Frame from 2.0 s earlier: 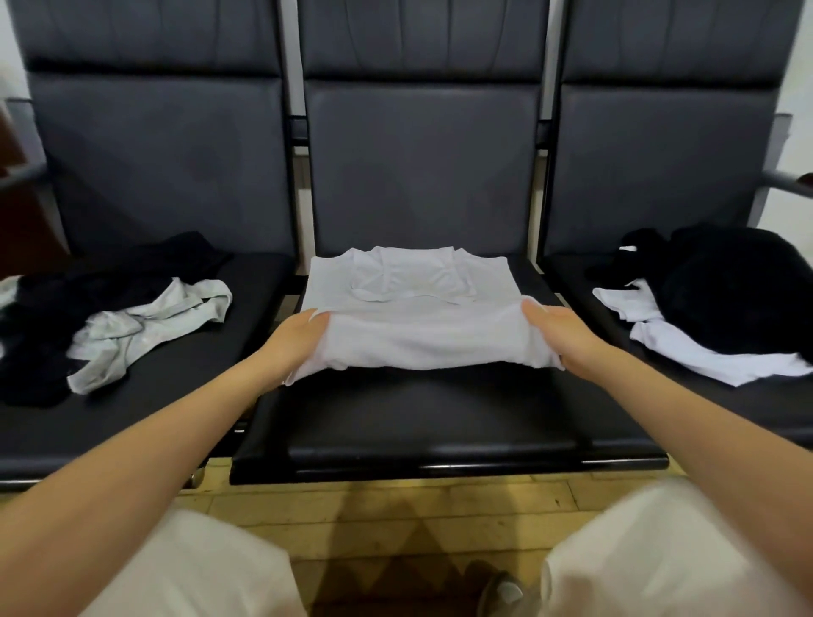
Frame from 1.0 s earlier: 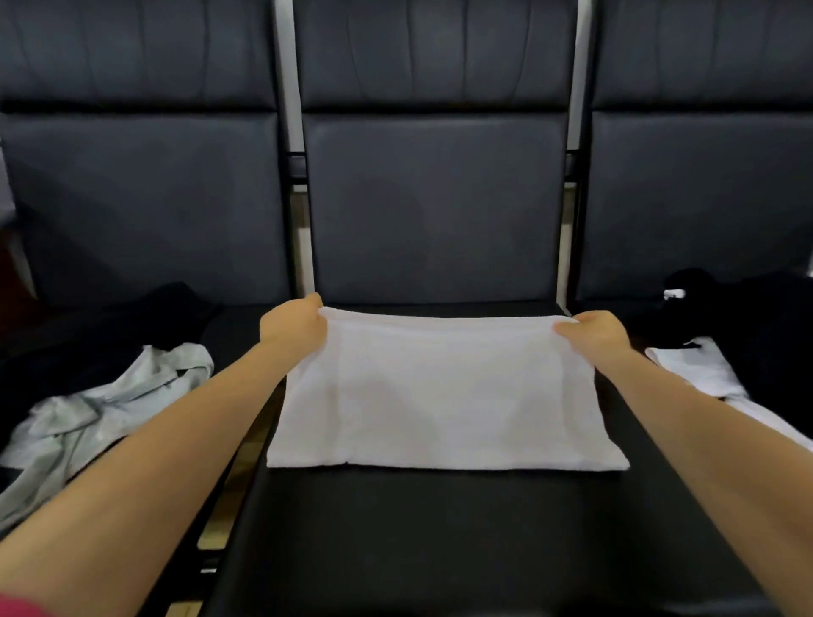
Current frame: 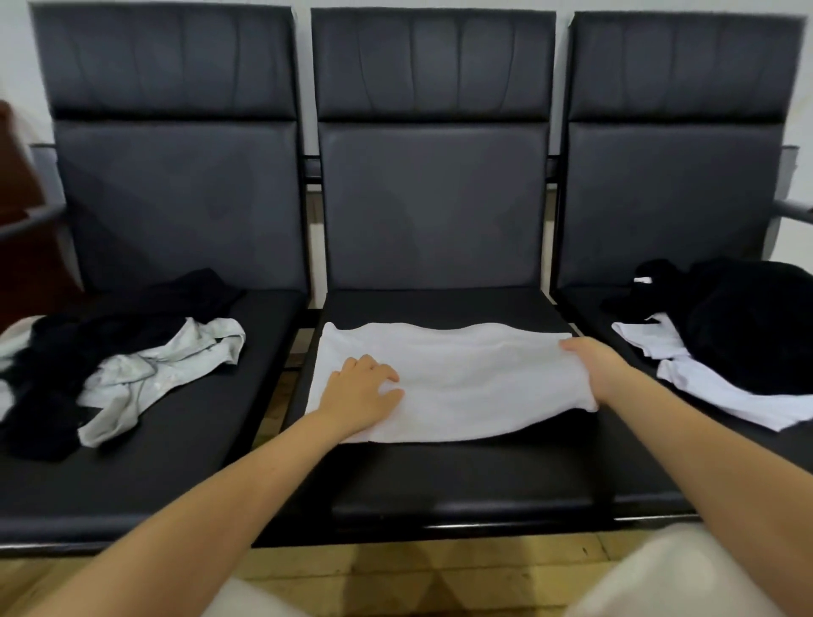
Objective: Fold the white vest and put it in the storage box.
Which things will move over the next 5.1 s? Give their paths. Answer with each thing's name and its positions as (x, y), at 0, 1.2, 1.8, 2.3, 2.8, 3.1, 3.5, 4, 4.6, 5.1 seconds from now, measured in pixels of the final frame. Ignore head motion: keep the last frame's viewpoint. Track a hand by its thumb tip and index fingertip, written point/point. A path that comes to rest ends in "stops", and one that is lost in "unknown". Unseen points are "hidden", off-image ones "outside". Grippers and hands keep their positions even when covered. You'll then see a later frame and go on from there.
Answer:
white vest: (451, 382) (426, 386) (454, 385) (434, 388) (446, 384) (441, 344) (367, 317) (275, 313) outside outside
left hand: (399, 385)/(396, 373) (429, 370)/(426, 368) (376, 360)/(384, 364) (399, 355)/(386, 373) (405, 347)/(395, 369) (394, 313)/(431, 354) (327, 266)/(350, 264) (228, 266)/(247, 261) outside outside
right hand: (554, 345)/(557, 354) (474, 361)/(477, 371) (443, 310)/(449, 302) (447, 365)/(469, 374) (452, 345)/(451, 343) (452, 308)/(447, 305) (396, 315)/(395, 333) (338, 311)/(340, 311) (42, 429)/(67, 416) outside

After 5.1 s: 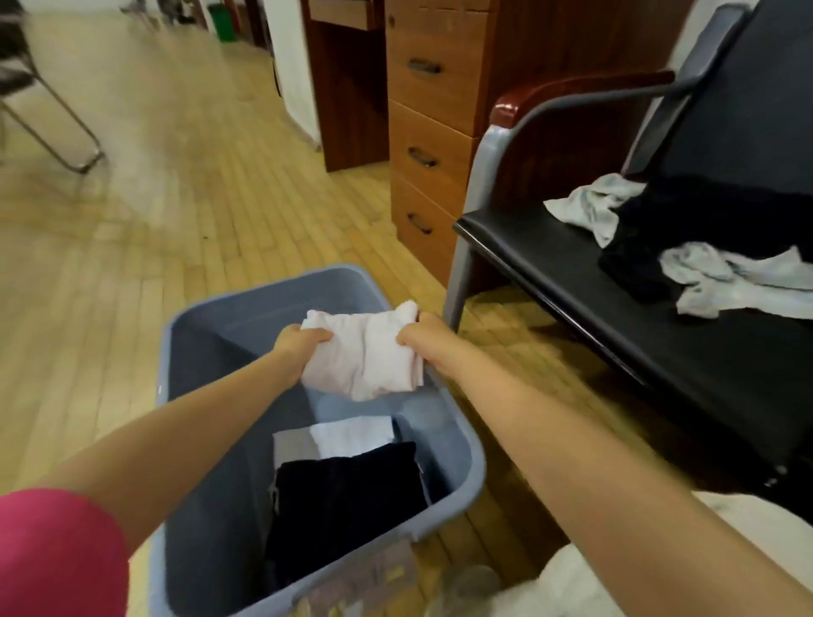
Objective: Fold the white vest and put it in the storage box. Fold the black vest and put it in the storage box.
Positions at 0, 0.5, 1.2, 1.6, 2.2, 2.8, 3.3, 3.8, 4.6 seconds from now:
white vest: (362, 352) (335, 431) (361, 426) hidden hidden hidden hidden hidden hidden
black vest: (705, 223) (705, 223) (705, 223) (705, 223) (679, 228) outside outside outside outside
left hand: (334, 329)/(322, 330) (289, 427)/(293, 439) (486, 237)/(501, 260) (672, 226)/(661, 221) (626, 200)/(614, 226) outside unknown
right hand: (402, 336)/(406, 325) (385, 421)/(394, 413) (579, 241)/(572, 248) outside (730, 191)/(728, 209) outside unknown

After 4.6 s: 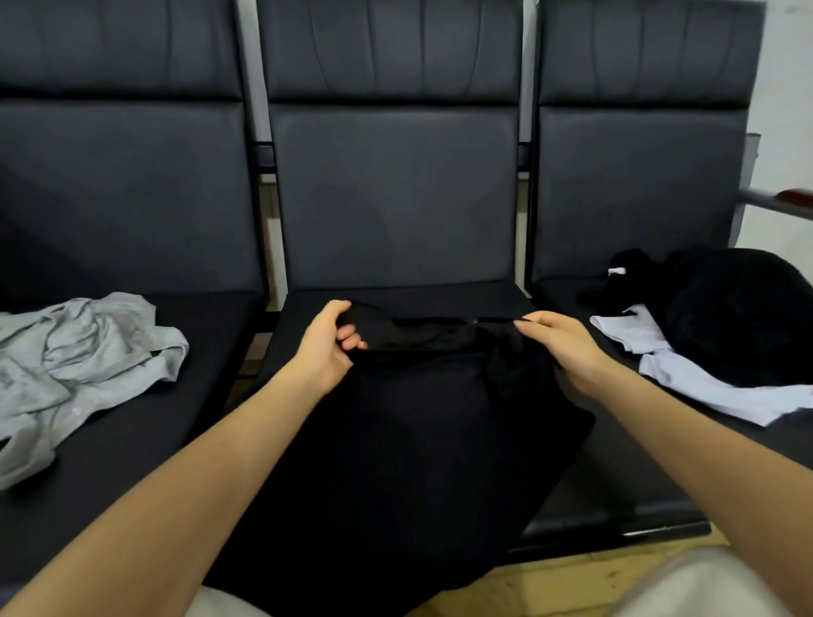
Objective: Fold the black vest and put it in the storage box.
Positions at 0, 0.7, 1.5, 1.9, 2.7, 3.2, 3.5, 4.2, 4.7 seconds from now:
black vest: (406, 458) (405, 456) (429, 329) (394, 49) (390, 370) (389, 415) (374, 442) (385, 430) (377, 433)
left hand: (350, 307)/(345, 318) (332, 297)/(346, 299) (306, 70)/(328, 81) outside (310, 246)/(305, 253) (320, 292)/(309, 319) (318, 346)/(278, 373) (251, 337)/(239, 342) (283, 369)/(256, 393)
right hand: (510, 326)/(512, 332) (536, 338)/(533, 344) (562, 88)/(566, 101) outside (461, 251)/(463, 253) (472, 306)/(477, 315) (465, 353)/(502, 372) (524, 331)/(530, 336) (471, 389)/(496, 398)

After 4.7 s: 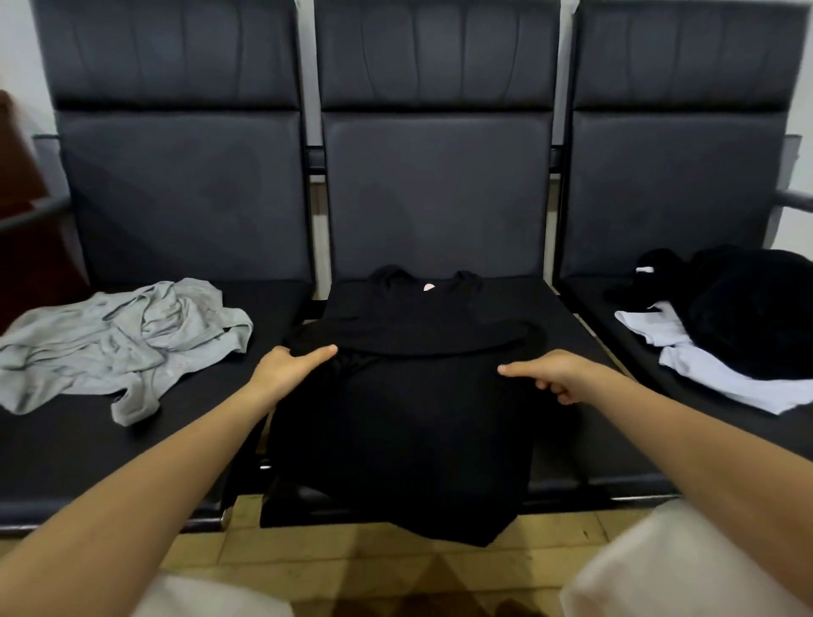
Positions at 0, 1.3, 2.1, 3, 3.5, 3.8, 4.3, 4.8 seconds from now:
black vest: (413, 407) (432, 434) (433, 430) (436, 377) (431, 401) (433, 444) (440, 431) (443, 386)
left hand: (337, 345)/(311, 366) (331, 357)/(316, 367) (316, 333)/(315, 322) (394, 260)/(392, 271) (356, 251)/(361, 255) (357, 356)/(361, 366) (389, 334)/(366, 307) (379, 286)/(366, 281)
right hand: (499, 370)/(521, 379) (530, 356)/(548, 371) (557, 346)/(565, 333) (450, 272)/(464, 280) (473, 268)/(469, 264) (460, 382)/(474, 397) (479, 332)/(501, 324) (482, 279)/(485, 285)

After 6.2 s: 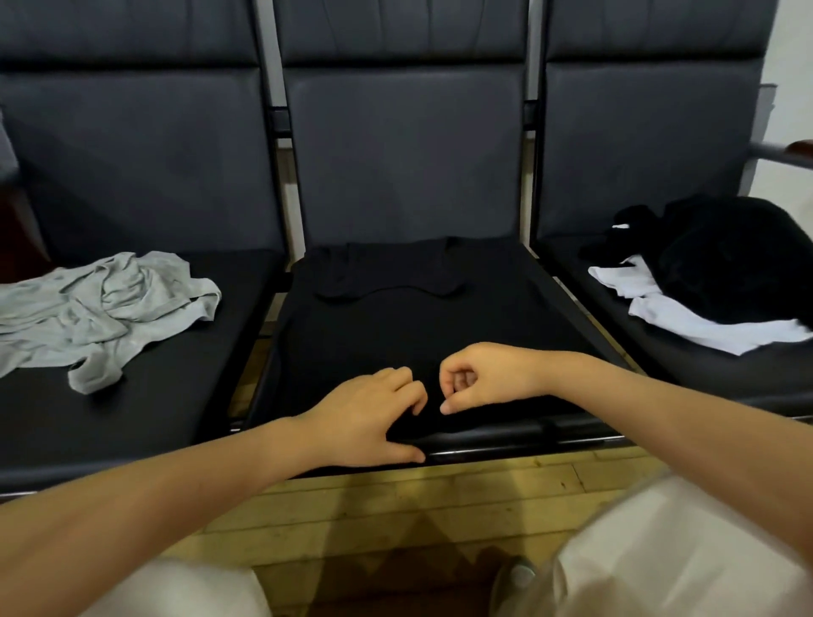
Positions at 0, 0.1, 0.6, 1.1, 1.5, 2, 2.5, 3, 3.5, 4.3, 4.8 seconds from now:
black vest: (426, 331) (421, 331) (419, 318) (428, 315) (442, 343) (443, 327) (436, 320) (438, 312) (424, 311) (436, 326) (397, 334)
left hand: (428, 454)/(419, 410) (429, 439)/(421, 412) (375, 338)/(375, 323) (309, 289)/(329, 298) (346, 322)/(359, 335) (283, 282)/(298, 279) (303, 267)/(300, 290) (330, 251)/(319, 254) (315, 253)/(301, 267) (392, 335)/(379, 319) (355, 310)/(357, 314)
right hand: (438, 409)/(446, 401) (431, 390)/(441, 392) (473, 321)/(463, 326) (542, 268)/(528, 271) (538, 313)/(529, 326) (600, 289)/(579, 272) (562, 268)/(561, 284) (545, 241)/(546, 249) (535, 254)/(550, 255) (552, 286)/(550, 284) (451, 256)/(442, 250)

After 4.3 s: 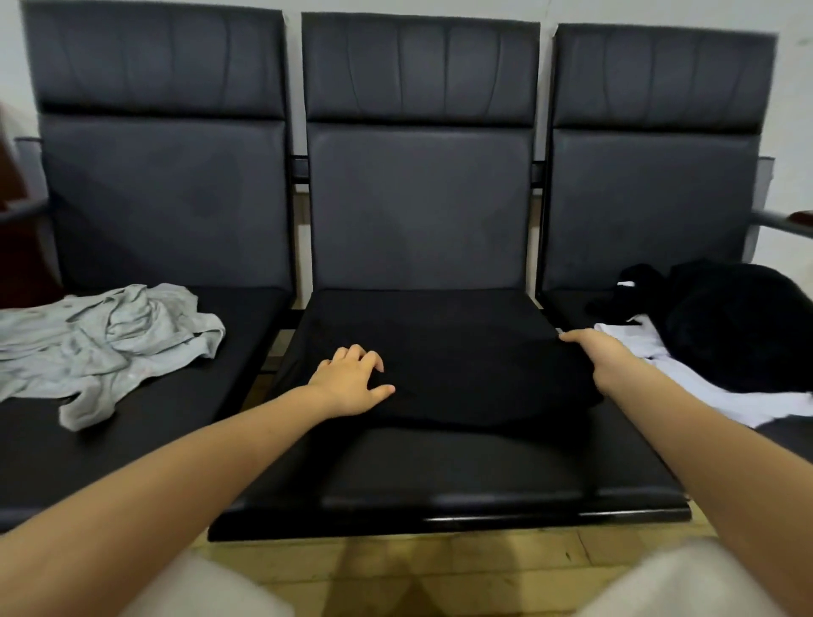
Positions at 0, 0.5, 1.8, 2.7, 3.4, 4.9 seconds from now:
black vest: (438, 377) (398, 383) (384, 377) (372, 381) (343, 332) (47, 351)
left hand: (392, 383)/(381, 365) (357, 355)/(359, 360) (324, 358)/(326, 356) (351, 352)/(330, 344) (303, 281)/(332, 292) outside
right hand: (557, 343)/(554, 341) (456, 307)/(447, 301) (401, 304)/(415, 295) (374, 364)/(397, 360) (351, 312)/(351, 319) (109, 323)/(126, 317)

